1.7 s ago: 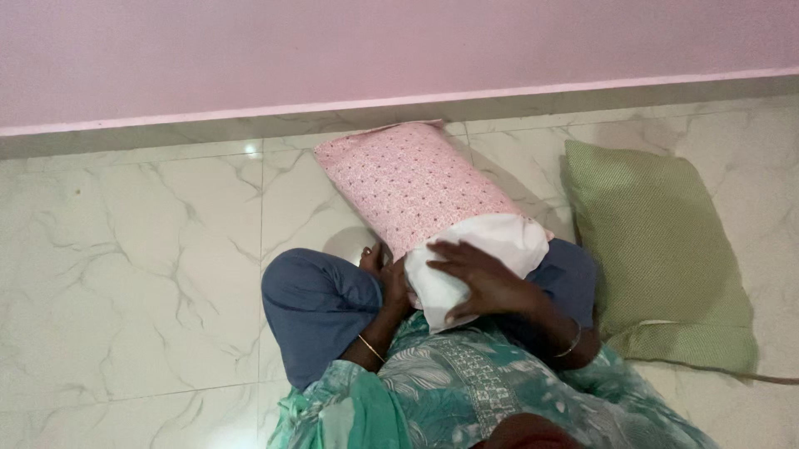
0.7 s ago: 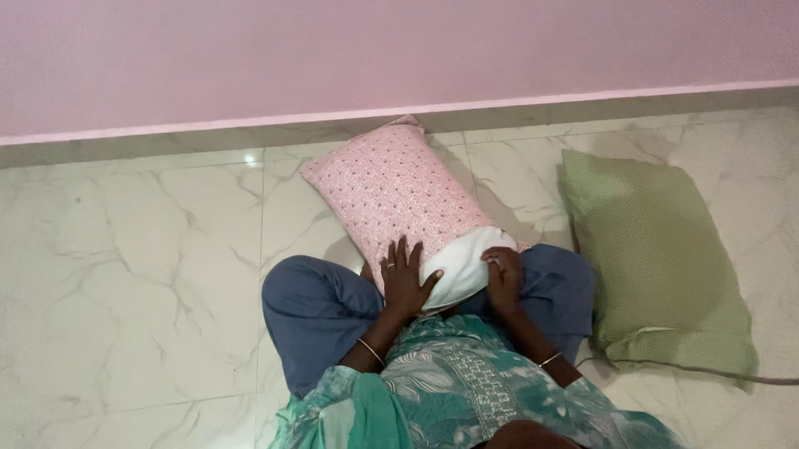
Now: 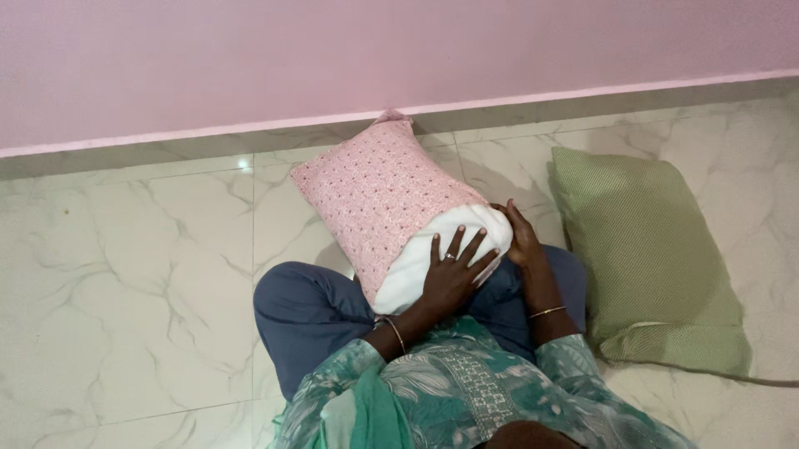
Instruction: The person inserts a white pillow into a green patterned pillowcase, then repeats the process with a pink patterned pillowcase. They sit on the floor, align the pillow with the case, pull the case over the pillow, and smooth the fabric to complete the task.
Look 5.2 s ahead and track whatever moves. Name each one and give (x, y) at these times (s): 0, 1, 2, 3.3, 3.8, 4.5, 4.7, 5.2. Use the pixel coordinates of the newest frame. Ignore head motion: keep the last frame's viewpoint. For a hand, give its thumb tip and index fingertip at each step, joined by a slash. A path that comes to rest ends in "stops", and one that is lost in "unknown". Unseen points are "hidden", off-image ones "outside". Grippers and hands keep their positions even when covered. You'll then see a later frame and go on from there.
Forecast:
pink patterned pillowcase: (385, 200) (398, 191) (403, 201) (349, 214) (315, 204) (383, 188) (390, 194) (395, 193)
white pillow: (437, 253) (460, 247) (458, 257) (438, 226) (415, 227) (456, 266) (455, 270) (448, 265)
left hand: (484, 273)/(495, 248) (409, 255)/(384, 248) (395, 295)/(397, 301) (420, 258)/(406, 228) (427, 160)/(420, 166) (439, 258)/(403, 229) (438, 279)/(397, 259) (411, 280)/(388, 261)
right hand: (509, 203)/(488, 206) (431, 288)/(423, 251) (409, 288)/(398, 273) (440, 209)/(446, 191) (422, 233)/(420, 198) (460, 204)/(473, 195) (460, 202)/(471, 197) (476, 201)/(482, 199)

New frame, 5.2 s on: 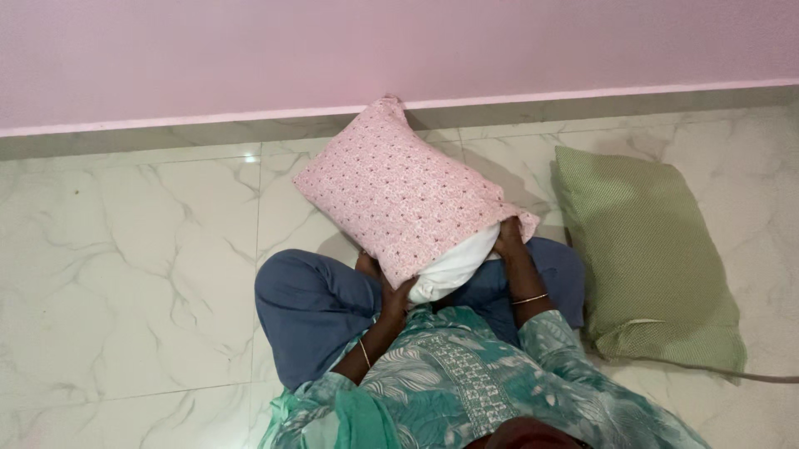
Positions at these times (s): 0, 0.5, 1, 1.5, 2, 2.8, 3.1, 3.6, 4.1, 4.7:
pink patterned pillowcase: (399, 192) (401, 192) (416, 194) (435, 195) (432, 204) (419, 205) (419, 207) (417, 210) (421, 229) (426, 227)
white pillow: (452, 264) (455, 259) (456, 267) (454, 274) (487, 267) (484, 265) (483, 268) (466, 260) hidden hidden
left hand: (415, 280)/(392, 261) (409, 275)/(391, 256) (409, 275)/(390, 259) (410, 292)/(405, 257) (414, 302)/(407, 291) (418, 308)/(413, 290) (445, 321)/(439, 302) (393, 302)/(386, 291) (381, 294)/(374, 292) (392, 276)/(366, 236)
right hand: (480, 201)/(486, 199) (489, 207)/(492, 207) (512, 225)/(529, 218) (477, 275)/(475, 255) (427, 308)/(412, 283) (424, 306)/(423, 298) (443, 324)/(443, 305) (511, 270)/(515, 261) (516, 248)/(518, 255) (478, 248)/(493, 210)

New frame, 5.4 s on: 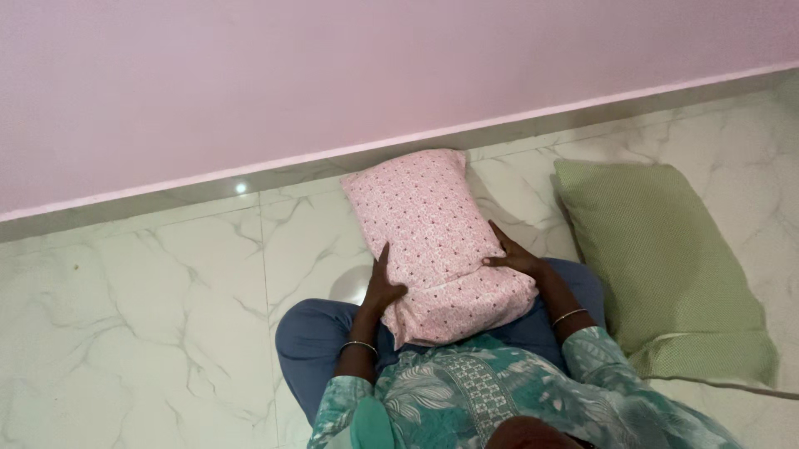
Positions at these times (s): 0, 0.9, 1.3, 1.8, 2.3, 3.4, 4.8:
left hand: (404, 290)/(386, 243) (394, 276)/(383, 236) (394, 281)/(383, 241) (395, 282)/(383, 242) (396, 284)/(385, 242) (400, 265)/(370, 246) (387, 252)/(359, 241)
right hand: (481, 263)/(487, 222) (479, 254)/(482, 216) (478, 256)/(479, 220) (481, 258)/(481, 217) (473, 264)/(479, 222) (489, 240)/(489, 221) (469, 243)/(470, 218)

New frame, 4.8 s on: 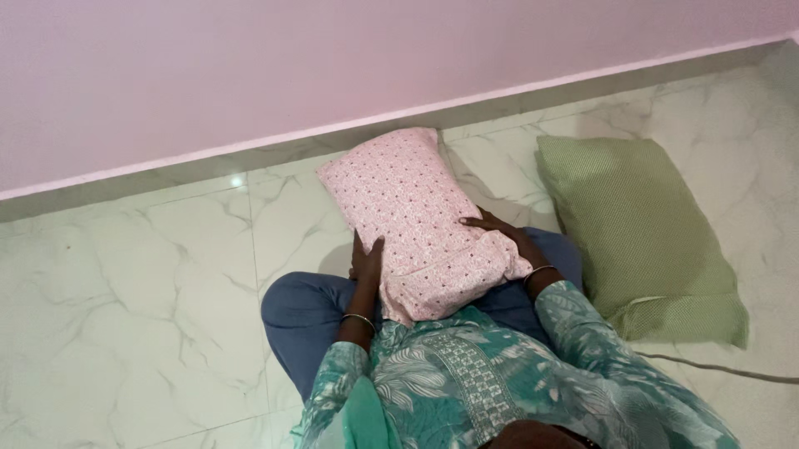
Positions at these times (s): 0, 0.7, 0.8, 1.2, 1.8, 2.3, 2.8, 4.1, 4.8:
pink patterned pillowcase: (415, 222) (419, 223) (419, 220) (487, 191) (784, 163) (698, 229) (706, 242) (695, 228) (675, 232)
white pillow: hidden hidden hidden hidden hidden (611, 142) (627, 148) (633, 140) (612, 133)
left hand: (383, 238)/(354, 228) (379, 231)/(368, 224) (385, 233)/(372, 223) (457, 206)/(430, 178) (672, 229)/(687, 212) (488, 223)/(520, 196) (339, 267)/(349, 227) (337, 264)/(339, 261) (339, 260)/(343, 250)
right hand: (466, 226)/(465, 201) (448, 226)/(457, 195) (449, 227)/(462, 196) (543, 191)/(550, 169) (662, 237)/(706, 236) (615, 205)/(627, 208) (611, 203)/(617, 214) (628, 197)/(614, 208) (610, 174)/(575, 188)

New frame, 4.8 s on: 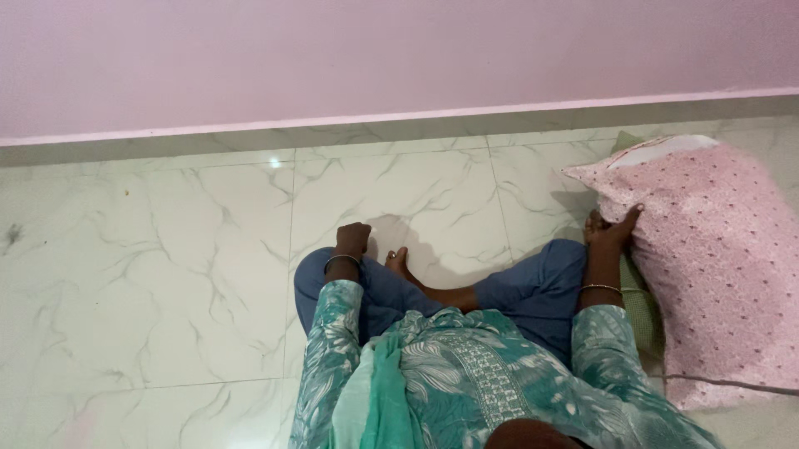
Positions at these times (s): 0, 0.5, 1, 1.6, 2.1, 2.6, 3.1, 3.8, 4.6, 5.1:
pink patterned pillowcase: (714, 262) (712, 257) (712, 260) (712, 260) (710, 252) (509, 182) (457, 180) (492, 207) (494, 195) (505, 162)
white pillow: (662, 150) (661, 146) (661, 145) (659, 146) (636, 144) (385, 188) (384, 225) (438, 254) (432, 248) (463, 192)
left hand: (360, 240)/(366, 232) (384, 262)/(389, 246) (384, 261)/(377, 249) (380, 259)/(377, 252) (377, 254)/(376, 248) (358, 192)/(373, 203) (359, 233)/(347, 228) (413, 221)/(396, 222) (449, 253)/(444, 241) (458, 175)/(459, 176)
right hand: (653, 192)/(612, 203) (646, 195)/(633, 195) (646, 196)/(625, 190) (641, 197)/(622, 198) (619, 200)/(616, 200) (442, 235)/(449, 222) (474, 224)/(472, 223) (508, 222)/(508, 209) (453, 284)/(455, 275) (476, 261)/(489, 251)

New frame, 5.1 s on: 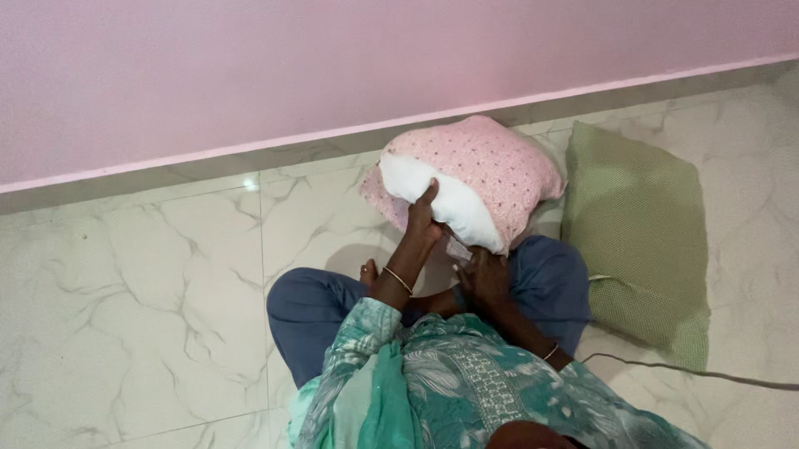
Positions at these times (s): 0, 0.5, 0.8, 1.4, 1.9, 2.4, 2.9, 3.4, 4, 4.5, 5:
pink patterned pillowcase: (481, 168) (448, 197) (439, 193) (439, 187) (435, 189) (403, 220) (399, 200) (388, 200) (422, 186) (386, 195) (367, 215)
white pillow: (443, 200) (486, 240) (468, 257) (453, 251) (491, 234) (486, 208) (471, 162) (425, 133) (521, 174) (498, 186) (489, 200)
left hand: (437, 184)/(438, 185) (478, 260)/(475, 262) (419, 266)/(440, 271) (403, 254)/(403, 246) (433, 273)/(441, 279) (368, 186)/(364, 181) (345, 169)/(337, 172) (291, 195)/(262, 206) (350, 215)/(343, 223) (263, 205)/(269, 221) (223, 233)/(236, 234)
right hand: (461, 267)/(473, 256) (537, 208)/(530, 209) (549, 212)/(539, 211) (477, 266)/(488, 250) (504, 204)/(516, 189) (487, 200)/(486, 187) (484, 181)/(504, 133) (491, 165)/(500, 132) (520, 185)/(515, 187) (510, 194)/(510, 192) (534, 194)/(538, 187)

